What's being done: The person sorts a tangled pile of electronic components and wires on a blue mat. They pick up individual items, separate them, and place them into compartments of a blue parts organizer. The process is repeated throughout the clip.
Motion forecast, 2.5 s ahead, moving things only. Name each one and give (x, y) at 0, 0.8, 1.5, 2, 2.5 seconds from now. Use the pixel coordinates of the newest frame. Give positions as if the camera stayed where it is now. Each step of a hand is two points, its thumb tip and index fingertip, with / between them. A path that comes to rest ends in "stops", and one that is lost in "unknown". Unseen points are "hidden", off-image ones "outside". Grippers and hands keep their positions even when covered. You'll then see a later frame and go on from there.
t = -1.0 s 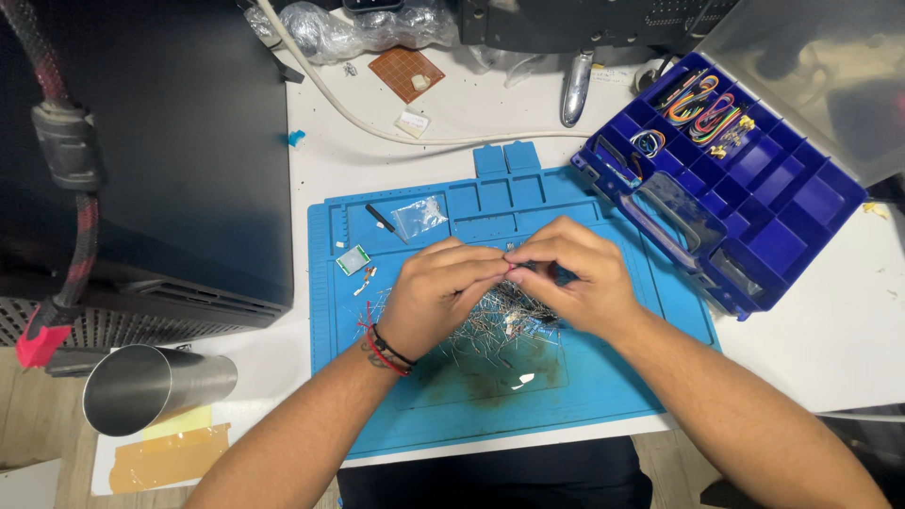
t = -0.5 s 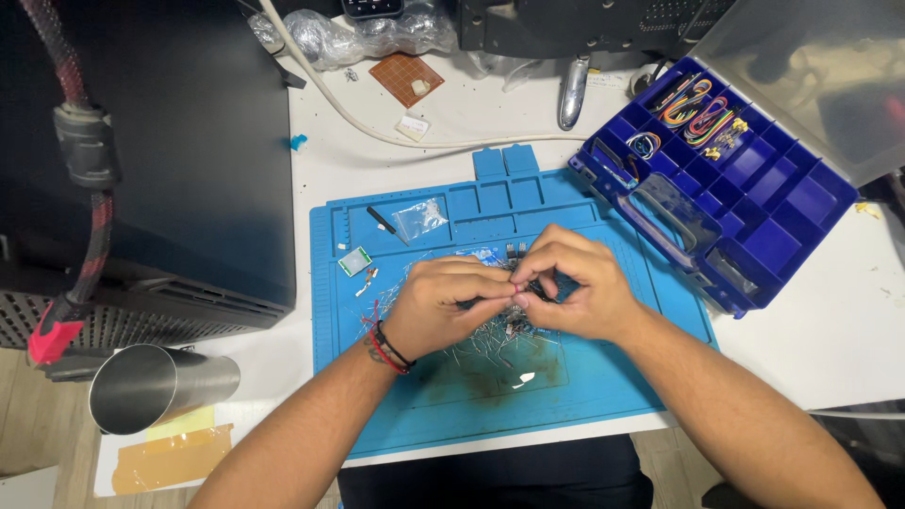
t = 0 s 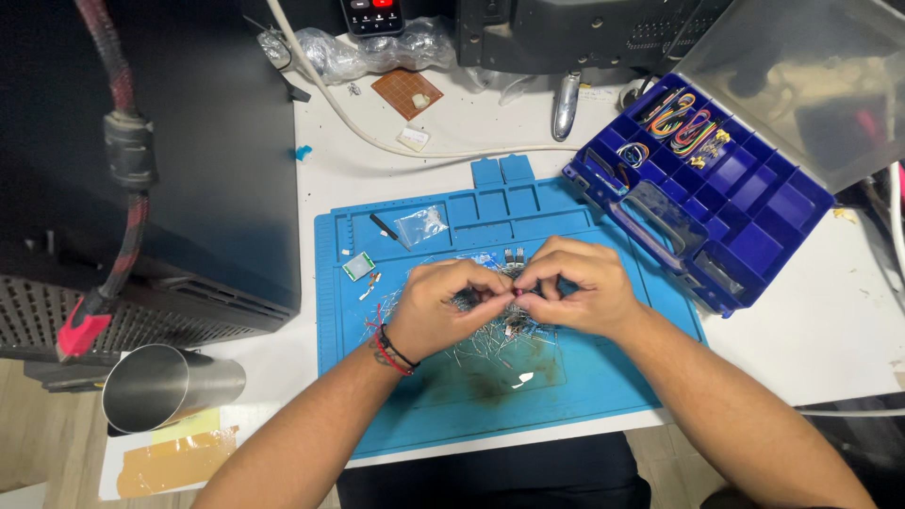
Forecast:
small red and black wire bundle: (516, 291) (629, 153) (625, 156) stops
left hand: (509, 292)/(508, 289) (501, 286)/(496, 274) (493, 279)/(492, 272) (425, 225)/(421, 209) (417, 273)/(405, 272)
right hand: (514, 292)/(522, 286) (640, 151)/(643, 141) (635, 157)/(650, 162) (510, 239)/(505, 232) (503, 243)/(493, 232)

